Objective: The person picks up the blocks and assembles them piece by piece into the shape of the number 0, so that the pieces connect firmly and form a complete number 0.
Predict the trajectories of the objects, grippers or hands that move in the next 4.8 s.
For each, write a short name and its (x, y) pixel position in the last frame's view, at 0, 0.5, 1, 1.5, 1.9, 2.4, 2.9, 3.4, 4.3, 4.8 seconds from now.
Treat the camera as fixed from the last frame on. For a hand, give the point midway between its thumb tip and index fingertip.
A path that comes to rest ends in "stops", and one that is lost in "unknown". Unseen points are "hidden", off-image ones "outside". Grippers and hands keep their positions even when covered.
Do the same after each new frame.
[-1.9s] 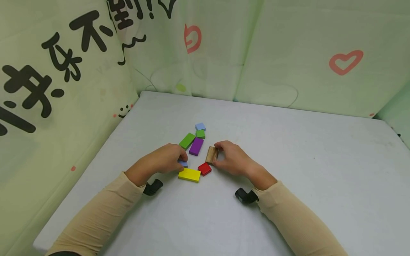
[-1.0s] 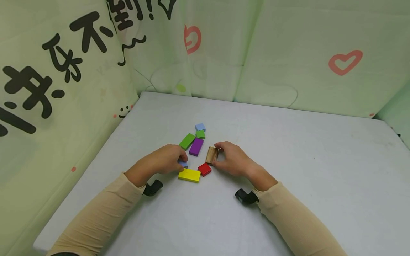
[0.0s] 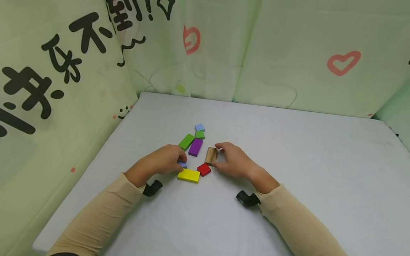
right hand: (220, 153) (218, 151) (210, 140) (208, 134) (207, 133) (205, 131) (204, 130) (206, 130) (209, 133) (210, 133)

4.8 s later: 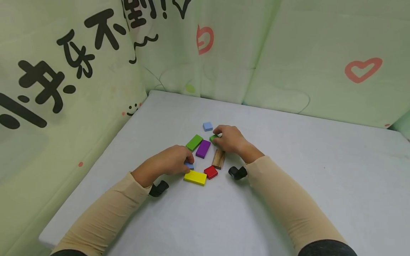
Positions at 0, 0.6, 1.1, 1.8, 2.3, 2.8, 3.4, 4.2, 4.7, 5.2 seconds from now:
small green square block: (214, 139) (216, 141) (217, 142) (218, 143) stops

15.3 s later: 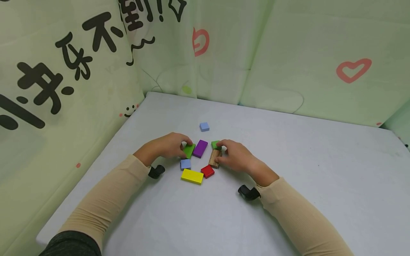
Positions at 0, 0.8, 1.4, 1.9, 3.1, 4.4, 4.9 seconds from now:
long purple block: (201, 149) (201, 149) (201, 149) (201, 149) (202, 147) (210, 130) (213, 129)
left hand: (196, 151) (196, 149) (202, 132) (207, 135) (211, 147) (219, 131) (221, 130)

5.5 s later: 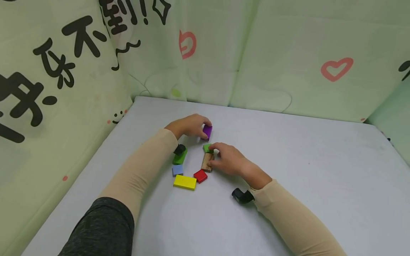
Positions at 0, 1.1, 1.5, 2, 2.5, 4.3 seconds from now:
left hand: (215, 132) (207, 127) (204, 129) (202, 130) (203, 132) (200, 134)

